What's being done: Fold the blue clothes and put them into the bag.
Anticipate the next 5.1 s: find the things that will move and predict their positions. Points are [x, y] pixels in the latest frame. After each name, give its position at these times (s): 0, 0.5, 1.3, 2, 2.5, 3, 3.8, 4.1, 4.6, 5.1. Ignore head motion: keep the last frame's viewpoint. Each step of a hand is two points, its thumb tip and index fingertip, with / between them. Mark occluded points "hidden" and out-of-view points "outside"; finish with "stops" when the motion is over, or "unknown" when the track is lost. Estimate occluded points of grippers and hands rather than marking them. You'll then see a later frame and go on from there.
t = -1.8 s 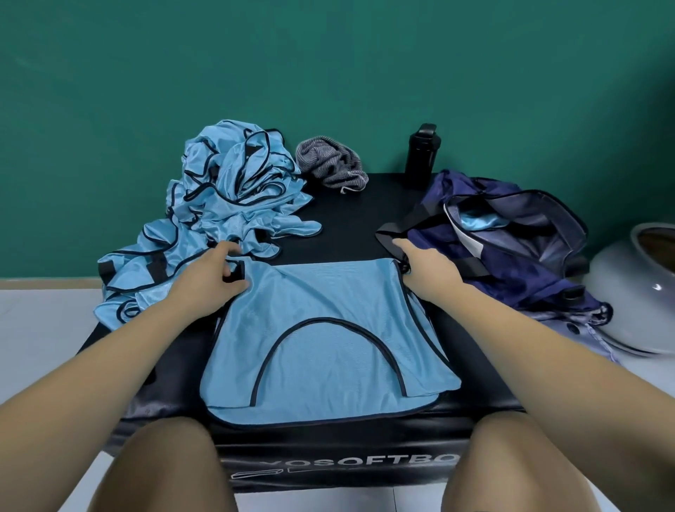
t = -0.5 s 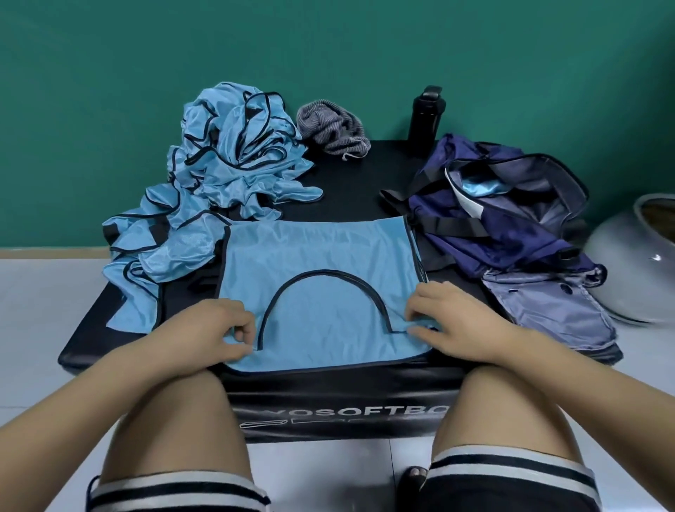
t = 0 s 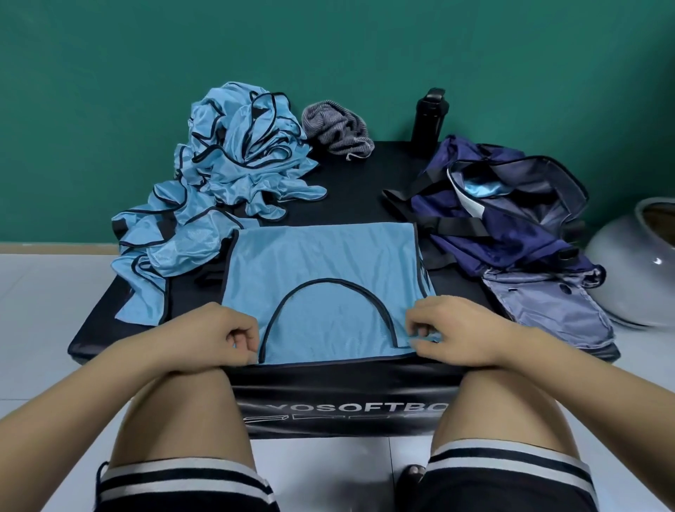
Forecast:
light blue sports bib with black trim: [325, 293] [328, 294] [329, 292] [328, 287] [337, 279] [359, 280] [366, 291] [362, 290] [341, 276] [341, 281]
left hand: [251, 359]/[251, 357] [253, 245]/[247, 221] [248, 236]/[241, 230] [242, 228]/[230, 222] [273, 185]/[259, 181] [366, 185]/[352, 183] [354, 223]/[359, 217] [339, 232]/[336, 231] [274, 249]/[262, 254] [315, 269]/[311, 270]
right hand: [416, 342]/[418, 336] [401, 241]/[406, 219] [257, 373]/[244, 345] [243, 351]/[244, 339] [278, 316]/[281, 302] [401, 318]/[417, 312] [416, 311]/[417, 293] [410, 320]/[411, 298] [412, 255]/[406, 226] [372, 265]/[374, 264]

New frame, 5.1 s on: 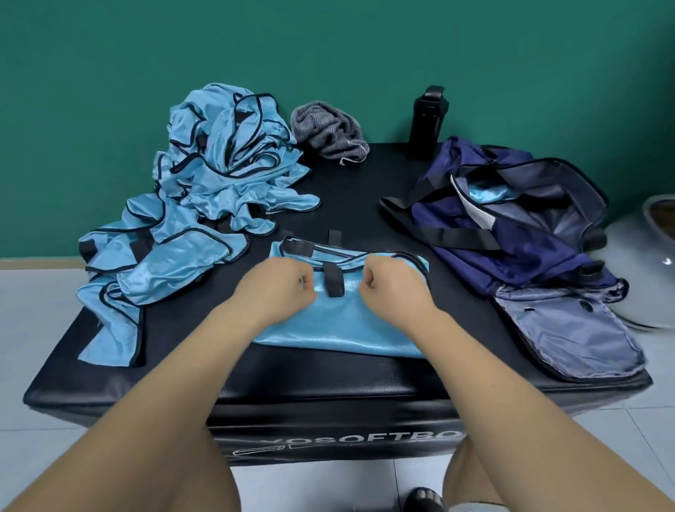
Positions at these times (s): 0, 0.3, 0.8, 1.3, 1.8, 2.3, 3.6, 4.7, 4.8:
light blue sports bib with black trim: [337, 304] [340, 304] [352, 302] [337, 296] [326, 286] [308, 288] [296, 301] [301, 295] [300, 294]
left hand: [308, 292]/[304, 294] [321, 302]/[328, 265] [349, 297]/[351, 282] [419, 359]/[409, 348] [381, 319]/[378, 317] [284, 305]/[276, 310] [266, 324]/[240, 317] [317, 356]/[322, 332] [314, 370]/[322, 334]
right hand: [372, 284]/[374, 284] [360, 287]/[354, 253] [383, 266]/[375, 240] [413, 271]/[426, 268] [407, 250]/[419, 248] [329, 218]/[339, 214] [319, 248]/[328, 255] [331, 289]/[314, 271] [333, 287]/[315, 270]

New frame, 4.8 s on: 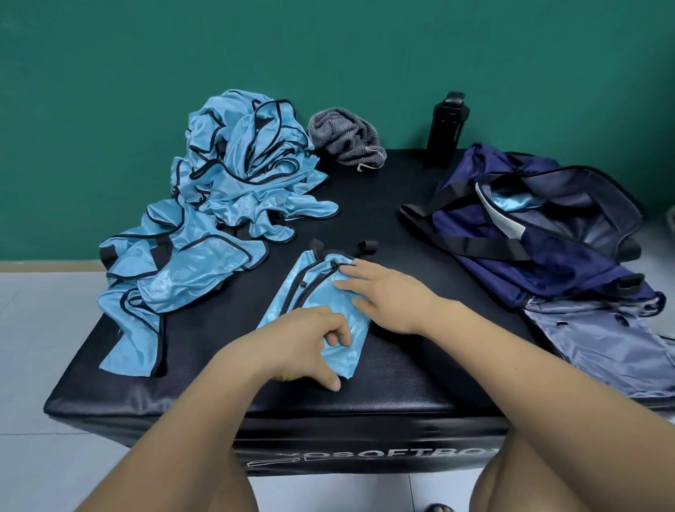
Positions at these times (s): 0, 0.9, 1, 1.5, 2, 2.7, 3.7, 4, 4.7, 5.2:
light blue sports bib with black trim: [323, 304] [340, 293] [343, 292] [347, 301] [346, 312] [347, 311] [487, 222] [580, 179] [530, 224] [514, 217]
left hand: [339, 383]/[346, 346] [349, 336]/[344, 318] [348, 340]/[340, 308] [323, 291]/[326, 286] [312, 283]/[301, 310] [315, 283]/[295, 309] [468, 177]/[462, 155] [532, 161]/[524, 138] [494, 212]/[486, 228] [496, 212]/[501, 228]
right hand: [355, 296]/[336, 279] [355, 333]/[361, 336] [358, 322]/[375, 331] [384, 282]/[395, 304] [386, 275]/[403, 298] [382, 283]/[396, 268] [486, 215]/[482, 202] [563, 170]/[574, 157] [533, 199]/[509, 206] [514, 248]/[498, 214]

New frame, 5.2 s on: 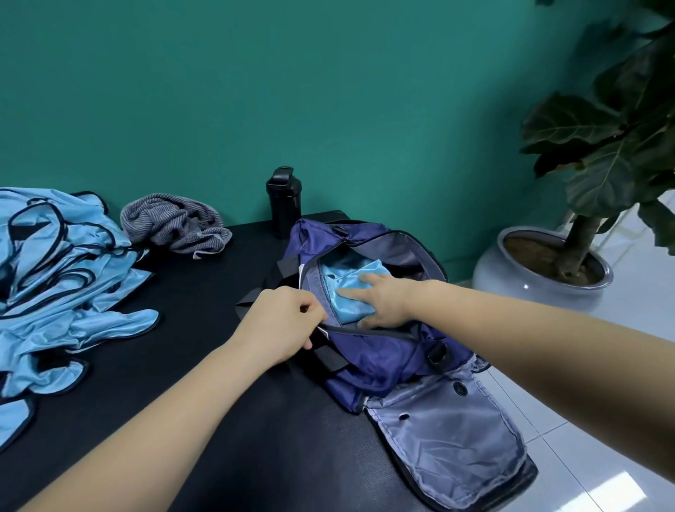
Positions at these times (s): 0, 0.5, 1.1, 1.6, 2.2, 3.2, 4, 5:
light blue sports bib with black trim: [13, 420] [13, 420] [13, 420] [13, 420] outside outside [90, 455] [185, 469]
left hand: [311, 307]/[321, 323] [308, 310]/[314, 326] [205, 383]/[216, 380] [67, 422]/[66, 399] outside [92, 439]/[95, 422] outside outside
right hand: [359, 325]/[340, 288] [351, 306]/[342, 274] [221, 356]/[216, 336] [167, 436]/[166, 414] [160, 442]/[158, 423] [222, 382]/[210, 372] [235, 385]/[201, 359] [338, 470]/[359, 459]

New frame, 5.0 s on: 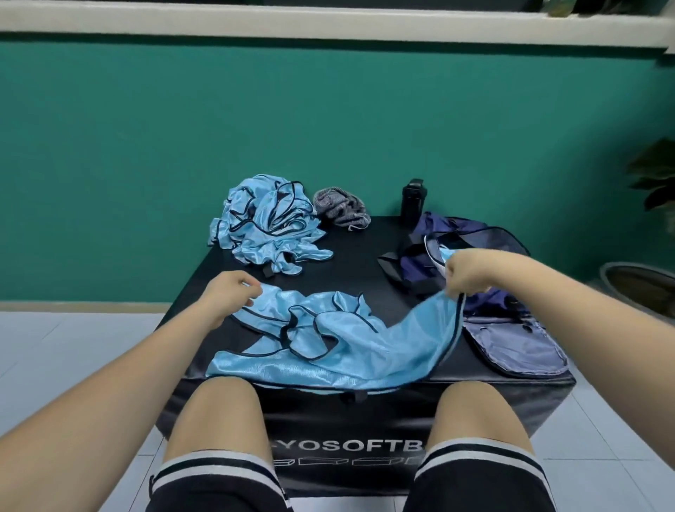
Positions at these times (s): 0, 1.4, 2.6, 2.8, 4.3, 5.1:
light blue sports bib with black trim: [337, 340] [333, 337] [373, 304] [366, 306] [393, 313] [451, 340]
left hand: [260, 290]/[260, 291] [319, 199]/[316, 200] [306, 72]/[321, 50] [313, 102]/[315, 68] [317, 256]/[326, 270] [367, 327]/[378, 355]
right hand: [454, 295]/[463, 295] [319, 217]/[322, 212] [366, 54]/[362, 38] [377, 42]/[372, 26] [459, 58]/[449, 44] [475, 108]/[462, 94]

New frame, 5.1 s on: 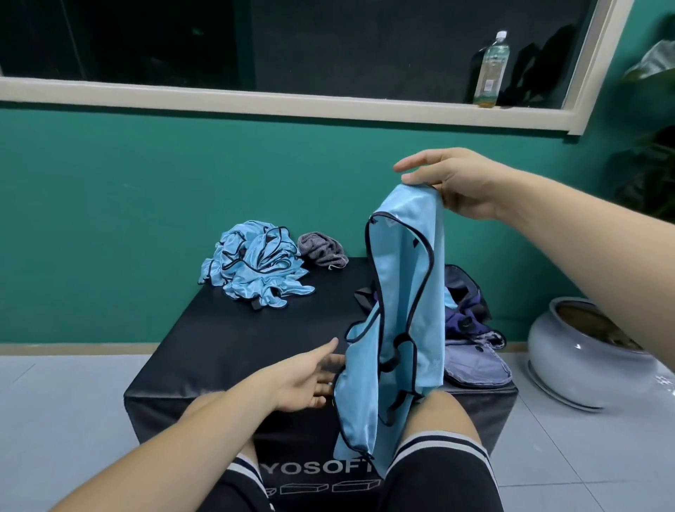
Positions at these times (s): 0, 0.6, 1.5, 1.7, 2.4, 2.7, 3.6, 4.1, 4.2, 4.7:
light blue sports bib with black trim: [392, 333] [402, 351] [371, 351] [364, 345] [344, 327] [318, 290] [322, 311] [331, 319] [332, 320] [315, 336]
left hand: [341, 341]/[350, 366] [351, 387]/[352, 405] [282, 322]/[301, 323] [253, 281]/[280, 291] [242, 220]/[250, 210] [206, 137]/[202, 128] [238, 94]/[251, 104] [377, 159]/[361, 166] [374, 168]/[351, 179] [356, 177]/[344, 185]
right hand: [405, 183]/[397, 173] [427, 210]/[418, 200] [426, 200]/[417, 190] [420, 193]/[411, 184] [429, 167]/[423, 150] [433, 135]/[438, 113] [399, 134]/[385, 128] [361, 138]/[347, 139] [361, 142]/[348, 141] [375, 218]/[371, 249]

